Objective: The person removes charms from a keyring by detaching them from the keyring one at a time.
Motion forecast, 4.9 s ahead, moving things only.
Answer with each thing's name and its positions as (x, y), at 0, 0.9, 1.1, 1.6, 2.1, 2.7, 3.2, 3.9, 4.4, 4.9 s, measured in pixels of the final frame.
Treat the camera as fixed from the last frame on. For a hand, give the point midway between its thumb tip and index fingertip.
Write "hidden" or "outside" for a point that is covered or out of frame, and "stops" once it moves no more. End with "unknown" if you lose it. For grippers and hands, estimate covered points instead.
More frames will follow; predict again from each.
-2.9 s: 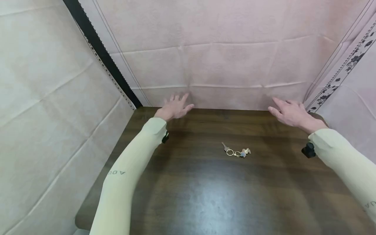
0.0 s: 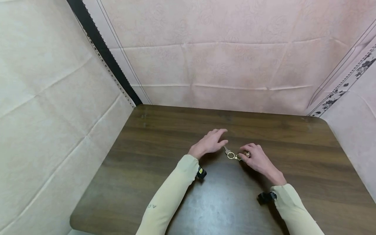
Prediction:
gold keyring with silver key: (229, 154) (231, 156) (231, 156) (231, 156) (233, 156) (237, 156) (238, 156) (240, 150) (242, 146) (244, 143)
left hand: (226, 136) (231, 153) (231, 154) (230, 155) (230, 155) (236, 151) (237, 150) (239, 146) (242, 143) (243, 141)
right hand: (238, 153) (235, 157) (235, 157) (234, 157) (236, 158) (241, 159) (241, 157) (240, 153) (241, 149) (240, 146)

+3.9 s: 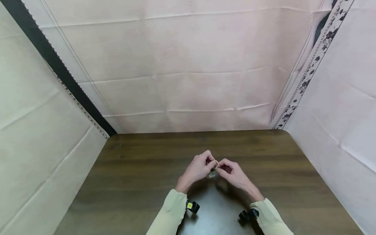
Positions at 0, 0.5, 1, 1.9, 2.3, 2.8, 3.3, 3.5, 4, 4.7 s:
gold keyring with silver key: (214, 168) (215, 164) (216, 161) (217, 159) (214, 162) (216, 163) (219, 162) (219, 163) (217, 163) (216, 164)
left hand: (214, 164) (215, 160) (215, 158) (215, 154) (215, 156) (215, 158) (218, 165) (218, 166) (217, 166) (214, 164)
right hand: (215, 170) (215, 166) (214, 163) (218, 161) (218, 162) (218, 162) (220, 160) (219, 162) (218, 163) (216, 162)

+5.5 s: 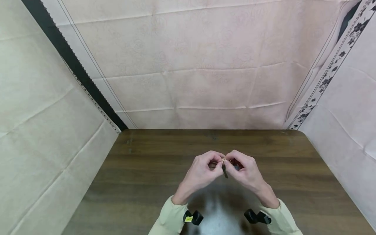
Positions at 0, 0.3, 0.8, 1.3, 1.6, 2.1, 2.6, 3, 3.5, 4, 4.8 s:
gold keyring with silver key: (224, 166) (224, 166) (224, 166) (224, 167) (224, 169) (221, 171) (218, 170) (221, 175) (221, 171) (222, 167) (222, 168)

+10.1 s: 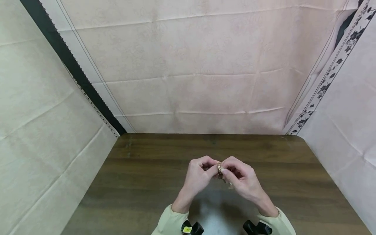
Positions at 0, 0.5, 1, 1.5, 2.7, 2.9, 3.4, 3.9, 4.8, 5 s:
gold keyring with silver key: (219, 170) (221, 169) (218, 169) (218, 172) (203, 177) (201, 178) (200, 181) stops
small cartoon figure charm: (229, 182) (230, 181) (231, 183) (230, 182) (239, 185) (240, 186) (239, 187) stops
left hand: (221, 166) (222, 165) (220, 166) (219, 165) (204, 169) (202, 171) (201, 174) (200, 177) stops
right hand: (221, 172) (222, 171) (222, 173) (223, 173) (229, 169) (230, 171) (229, 172) (230, 174) (232, 174) (233, 175)

